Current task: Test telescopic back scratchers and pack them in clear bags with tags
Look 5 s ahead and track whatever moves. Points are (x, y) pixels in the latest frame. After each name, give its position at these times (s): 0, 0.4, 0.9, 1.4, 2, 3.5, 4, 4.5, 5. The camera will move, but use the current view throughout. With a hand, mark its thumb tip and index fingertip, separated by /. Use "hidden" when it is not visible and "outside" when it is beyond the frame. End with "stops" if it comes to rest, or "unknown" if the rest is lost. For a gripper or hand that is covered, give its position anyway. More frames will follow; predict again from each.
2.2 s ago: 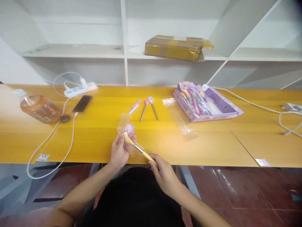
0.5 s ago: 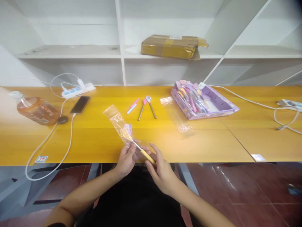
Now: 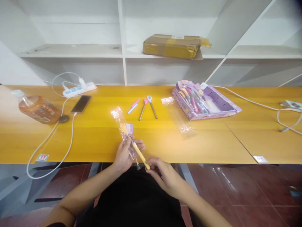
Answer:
yellow telescopic back scratcher: (135, 147) (137, 143) (140, 140) (136, 138) (138, 138) (148, 161) (156, 181) (154, 175) (145, 174)
clear plastic bag: (127, 137) (134, 140) (140, 140) (136, 138) (135, 134) (148, 156) (157, 178) (152, 175) (144, 172)
left hand: (131, 136)/(133, 138) (141, 144)/(143, 149) (146, 150)/(148, 157) (143, 147)/(146, 154) (150, 157)/(148, 161) (146, 191)/(148, 190) (138, 219)/(166, 196) (153, 169)/(159, 169) (146, 153)/(152, 170)
right hand: (149, 170)/(147, 166) (144, 167)/(149, 164) (143, 164)/(152, 163) (146, 176)/(143, 161) (151, 161)/(149, 161) (155, 151)/(154, 158) (127, 133)/(129, 122) (129, 130)/(131, 122) (131, 128)/(132, 121)

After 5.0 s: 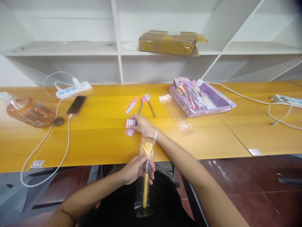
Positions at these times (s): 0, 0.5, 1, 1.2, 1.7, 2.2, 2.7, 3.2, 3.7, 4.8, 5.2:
yellow telescopic back scratcher: (147, 175) (147, 181) (138, 180) (137, 178) (139, 177) (138, 177) (138, 182) (135, 183) (132, 177) (134, 169) (134, 168)
clear plastic bag: (146, 173) (147, 178) (139, 178) (138, 176) (138, 178) (138, 177) (137, 181) (136, 179) (133, 177) (136, 167) (137, 166)
small purple paper tag: (131, 123) (132, 122) (146, 116) (158, 143) (146, 149) (147, 145) (147, 144) (150, 152) hidden (151, 164) (156, 139)
left hand: (147, 153)/(153, 170) (153, 165)/(155, 164) (144, 150)/(149, 159) (142, 147)/(144, 151) (147, 150)/(148, 142) (147, 151)/(146, 144) (148, 144)/(145, 148) (145, 136)/(145, 145) (148, 137)/(148, 137) (150, 140)/(151, 144) (150, 140)/(150, 141)
right hand: (130, 128)/(130, 121) (132, 117)/(135, 123) (148, 112)/(151, 114) (158, 144)/(165, 149) (147, 155)/(142, 151) (150, 146)/(145, 141) (149, 147)/(143, 142) (150, 153)/(143, 150) (149, 150)/(143, 145) (151, 159)/(143, 154) (155, 141)/(154, 137)

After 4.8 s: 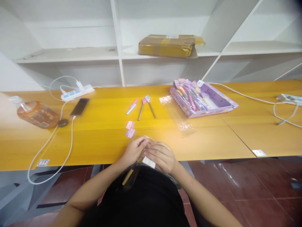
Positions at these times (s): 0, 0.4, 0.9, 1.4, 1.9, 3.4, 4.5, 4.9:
small purple paper tag: (149, 162) (154, 138) (147, 151) (159, 142) (159, 160) (156, 137) (152, 139) (151, 143)
right hand: (150, 158)/(143, 153) (155, 141)/(153, 137) (149, 153)/(146, 147) (158, 143)/(155, 141) (153, 161)/(153, 157) (158, 140)/(155, 128) (156, 141)/(153, 134) (158, 141)/(154, 137)

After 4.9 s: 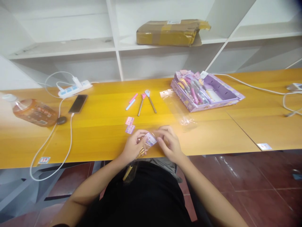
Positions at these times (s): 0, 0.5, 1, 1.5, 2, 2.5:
left hand: (149, 136)/(149, 135) (149, 139)/(154, 139) (151, 141)/(154, 138) (149, 150)/(156, 136) (149, 152)/(156, 132) (149, 148)/(153, 130)
right hand: (158, 137)/(154, 133) (156, 134)/(157, 139) (157, 132)/(158, 139) (161, 129)/(161, 133) (164, 128)/(163, 132) (157, 136)/(155, 137)

